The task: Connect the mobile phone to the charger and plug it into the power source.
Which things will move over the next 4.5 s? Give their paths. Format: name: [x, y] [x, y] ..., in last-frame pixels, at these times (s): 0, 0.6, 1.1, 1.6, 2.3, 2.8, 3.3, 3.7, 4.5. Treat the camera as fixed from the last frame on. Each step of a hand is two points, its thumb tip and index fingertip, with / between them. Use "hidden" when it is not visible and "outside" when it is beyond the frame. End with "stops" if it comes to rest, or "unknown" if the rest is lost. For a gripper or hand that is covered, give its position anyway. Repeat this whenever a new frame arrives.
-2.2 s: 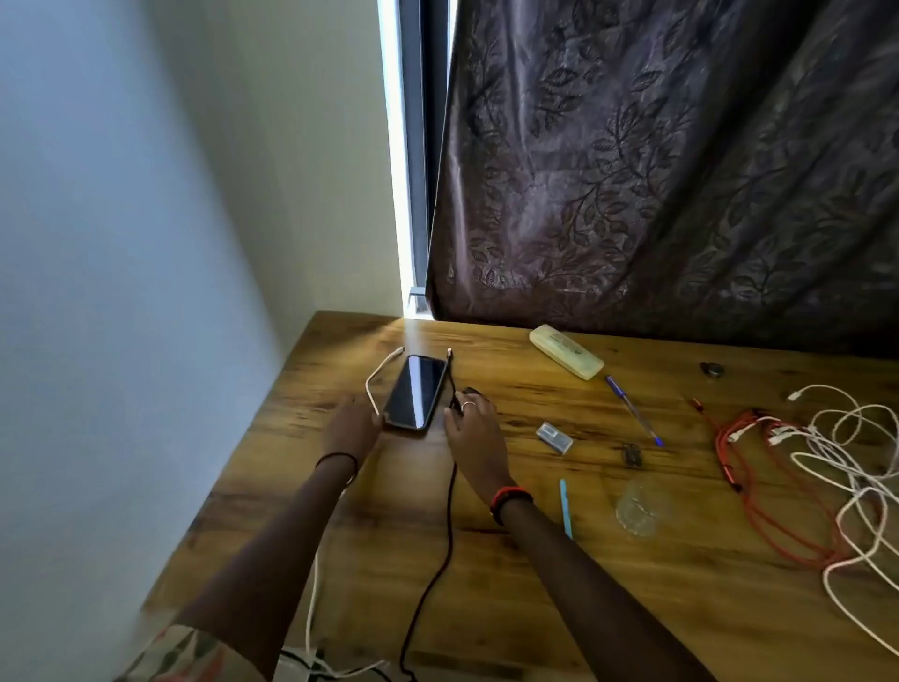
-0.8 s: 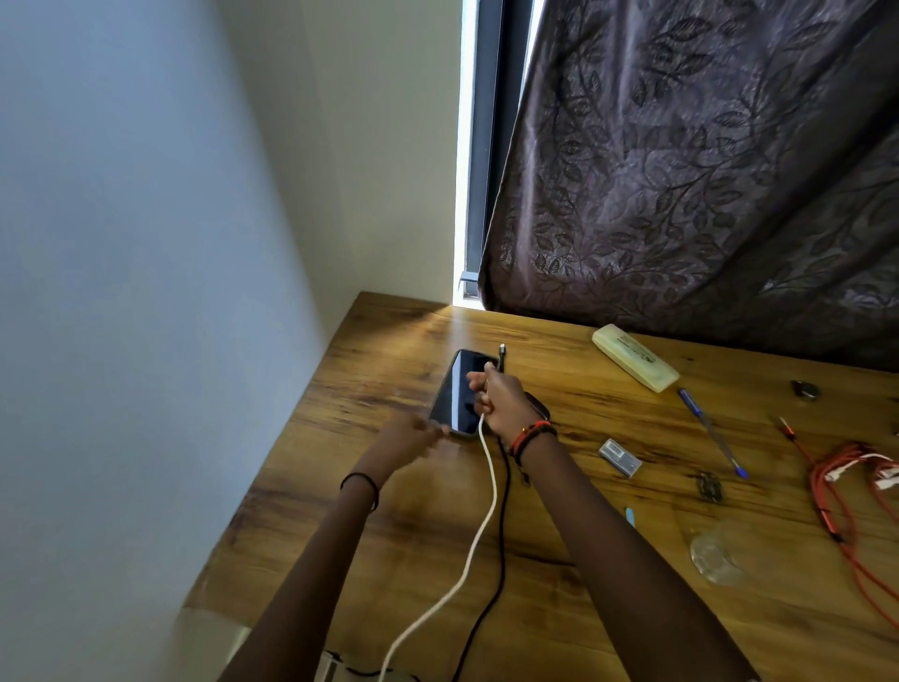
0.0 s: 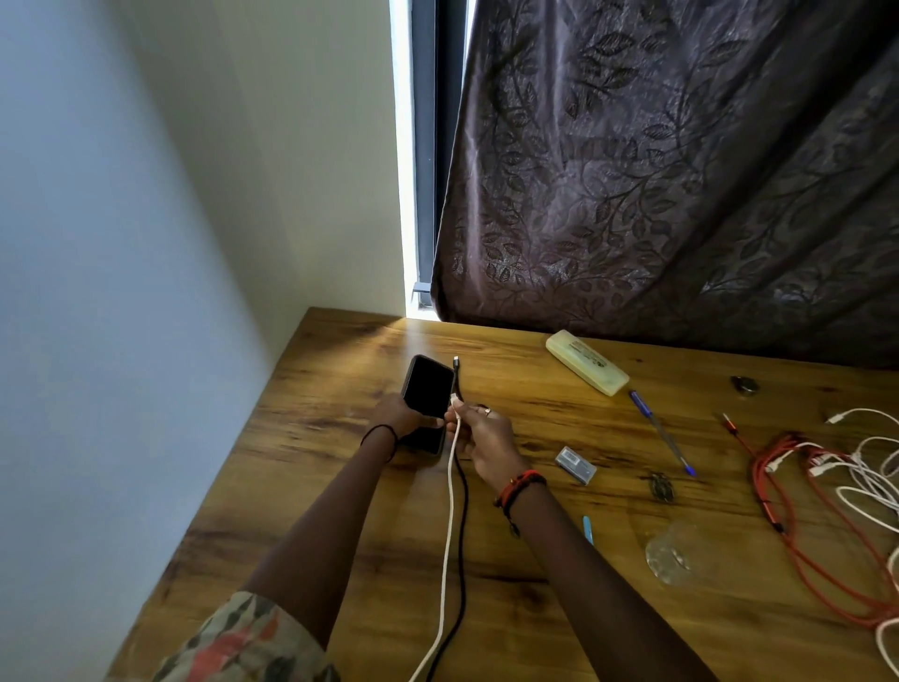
black smartphone: [427, 389] [407, 372] [402, 354] [406, 356] [413, 362] [399, 410] [397, 466] [396, 469] [415, 476]
white charging cable: [448, 548] [438, 588] [405, 655] outside outside [392, 662] [367, 655] [339, 641] outside
left hand: [438, 426]/[419, 411] [418, 371]/[415, 378] [414, 348]/[411, 354] [422, 355]/[414, 353] [432, 368]/[405, 352] [417, 411]/[402, 402] [415, 472]/[399, 454] [410, 476]/[378, 459] [466, 453]/[476, 461]
right hand: [455, 404]/[449, 413] [449, 396]/[444, 399] [420, 396]/[416, 403] [425, 403]/[423, 409] [431, 419]/[429, 424] [464, 478]/[485, 469] [461, 479]/[468, 485] [461, 493]/[464, 495] [469, 485]/[465, 492]

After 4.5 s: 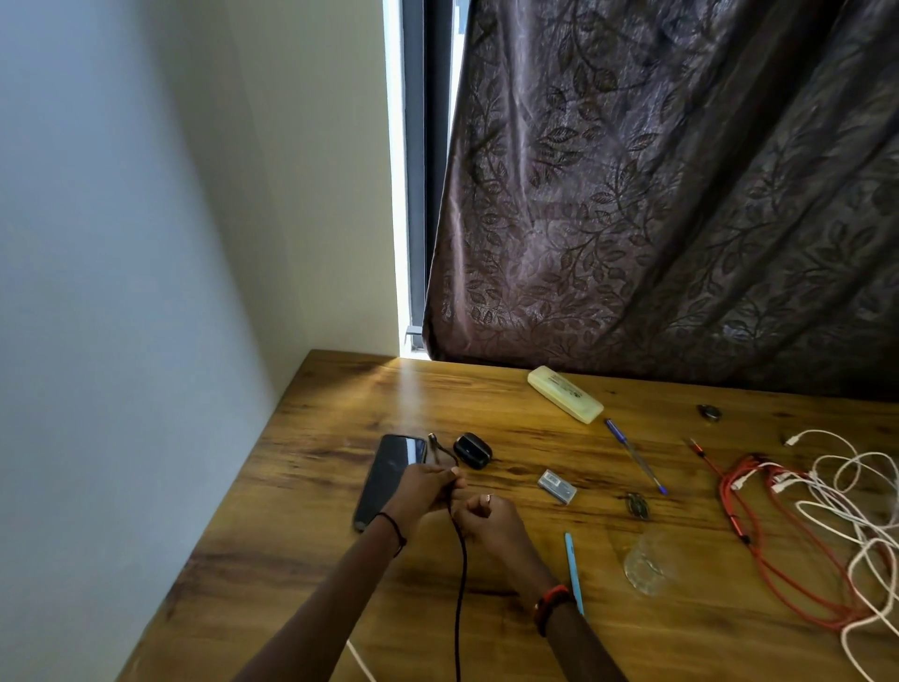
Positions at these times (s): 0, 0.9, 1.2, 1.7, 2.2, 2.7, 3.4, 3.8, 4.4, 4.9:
black charging cable: [464, 562] [515, 553] [521, 548] [533, 538] [524, 554] [520, 561] [507, 572] [499, 589] [479, 625] [476, 649]
black earbuds case: [472, 450] [476, 451] [477, 456] [483, 429] [489, 411] [485, 407] [486, 418] [476, 454] [470, 496] [472, 498]
left hand: [455, 473]/[465, 481] [464, 444]/[470, 429] [477, 454]/[481, 440] [485, 421]/[487, 424] [486, 396]/[495, 411] [484, 394]/[494, 400] [491, 417]/[491, 405] [469, 480]/[474, 449] [453, 502]/[468, 472] [441, 502]/[443, 471]
right hand: [458, 502]/[454, 508] [511, 459]/[504, 460] [509, 456]/[506, 456] [513, 443]/[516, 446] [502, 424]/[504, 431] [499, 423]/[503, 433] [496, 439]/[498, 445] [489, 476]/[487, 480] [474, 531]/[477, 518] [487, 527]/[488, 523]

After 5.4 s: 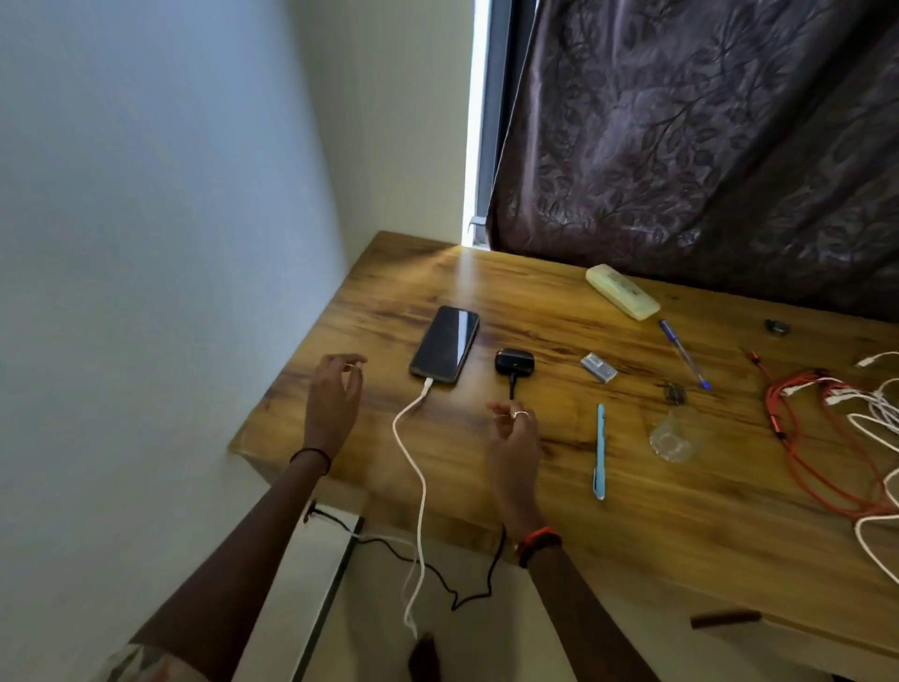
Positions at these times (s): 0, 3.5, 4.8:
left hand: [353, 371]/[360, 365] [294, 403]/[304, 400] [357, 367]/[367, 357]
right hand: [488, 421]/[483, 407] [326, 528]/[346, 525] [458, 388]/[459, 380]

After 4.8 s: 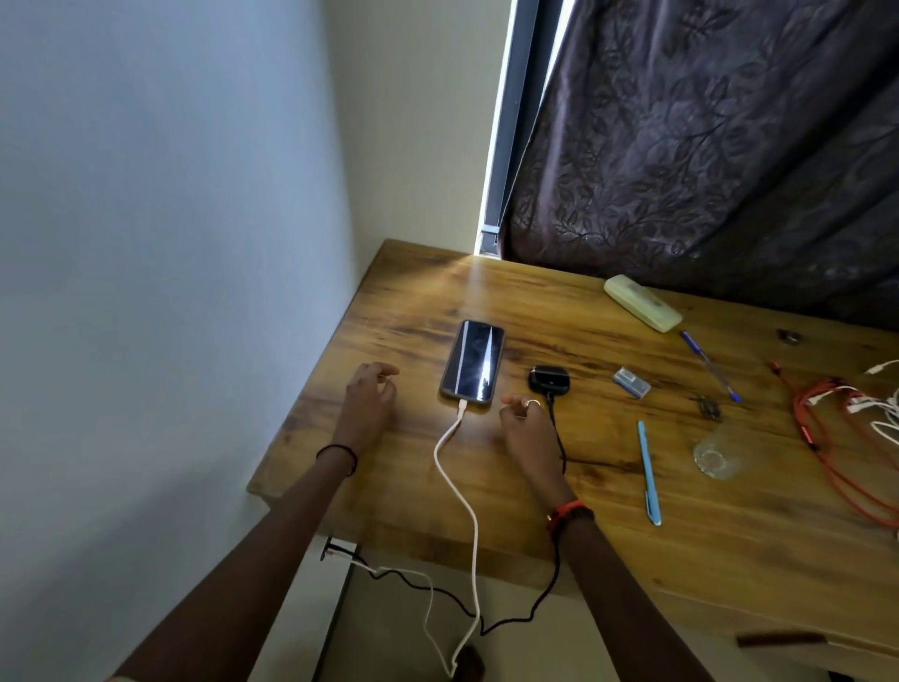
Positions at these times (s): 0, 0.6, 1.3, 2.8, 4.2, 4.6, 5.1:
black smartphone: [473, 361] [481, 357] [490, 330] [528, 238] [478, 385] [479, 386] [509, 369]
left hand: [390, 382]/[399, 370] [442, 356]/[449, 367] [459, 347]/[461, 335] [476, 285]/[480, 260] [441, 409]/[441, 395] [437, 412]/[437, 401] [483, 373]/[490, 352]
right hand: [507, 404]/[503, 395] [493, 369]/[488, 378] [519, 352]/[520, 339] [561, 295]/[564, 268] [496, 415]/[504, 407] [497, 419]/[501, 408] [584, 378]/[582, 361]

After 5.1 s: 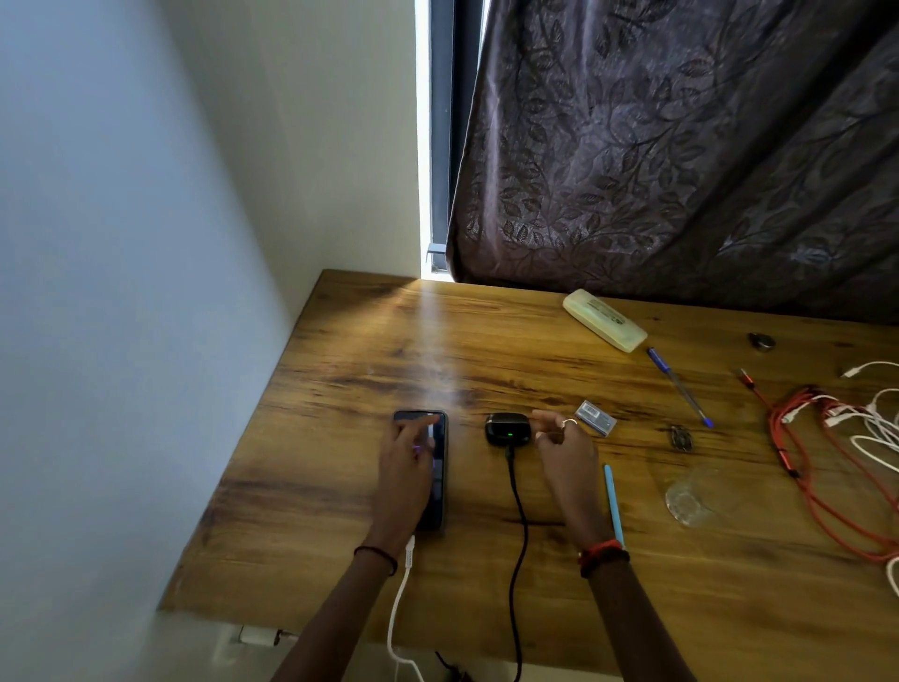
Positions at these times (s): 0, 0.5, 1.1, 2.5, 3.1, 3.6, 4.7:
black charging cable: [520, 560] [520, 560] [549, 561] [658, 633] [626, 603] [565, 579] [532, 578]
black earbuds case: [507, 429] [508, 430] [520, 423] [590, 390] [577, 393] [540, 419] [514, 455]
left hand: [426, 439]/[433, 412] [492, 440]/[493, 412] [505, 442]/[501, 396] [563, 422]/[554, 343] [555, 425]/[546, 351] [523, 441]/[521, 390] [493, 460]/[498, 424]
right hand: [541, 430]/[539, 409] [525, 452]/[527, 410] [537, 446]/[540, 401] [618, 435]/[632, 357] [604, 435]/[618, 363] [557, 449]/[565, 396] [532, 472]/[537, 433]

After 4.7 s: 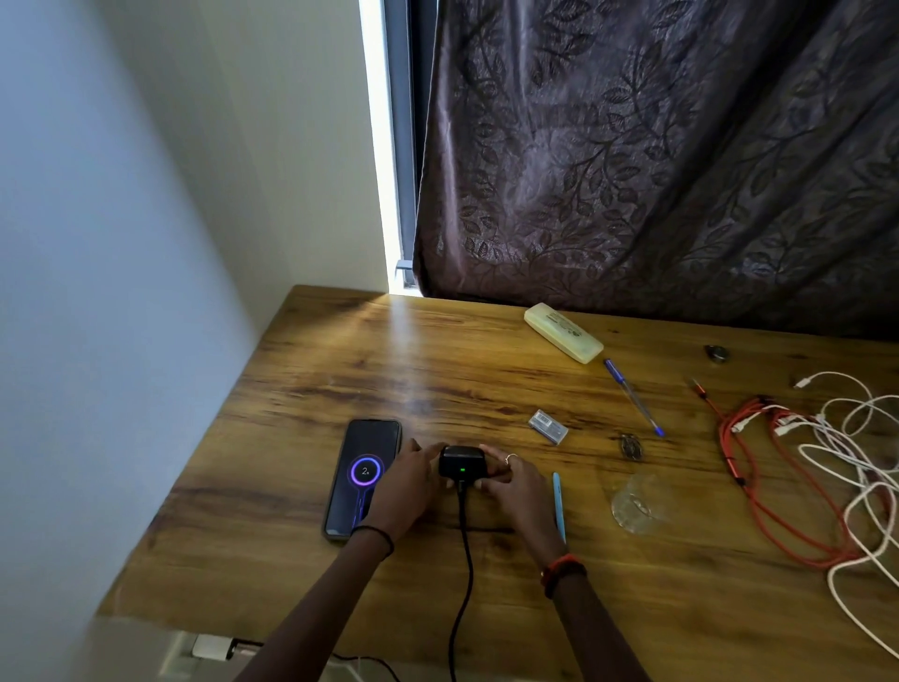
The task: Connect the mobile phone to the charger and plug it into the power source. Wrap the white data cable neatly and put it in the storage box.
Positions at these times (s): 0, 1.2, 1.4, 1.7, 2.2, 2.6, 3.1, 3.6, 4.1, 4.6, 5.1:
white data cable: [855, 408] [855, 408] [855, 408] [855, 408] [855, 408] [855, 408] [855, 408] [855, 408] outside outside outside
left hand: [440, 467]/[448, 433] [457, 579]/[464, 553] [509, 622]/[524, 613] [626, 667]/[646, 675] [839, 623]/[858, 625] [846, 576]/[855, 571] [840, 482]/[853, 482] [851, 417]/[838, 401] outside outside outside
right hand: [479, 480]/[487, 442] [559, 629]/[554, 608] [613, 667]/[605, 645] outside/[711, 681] outside outside outside outside outside outside outside

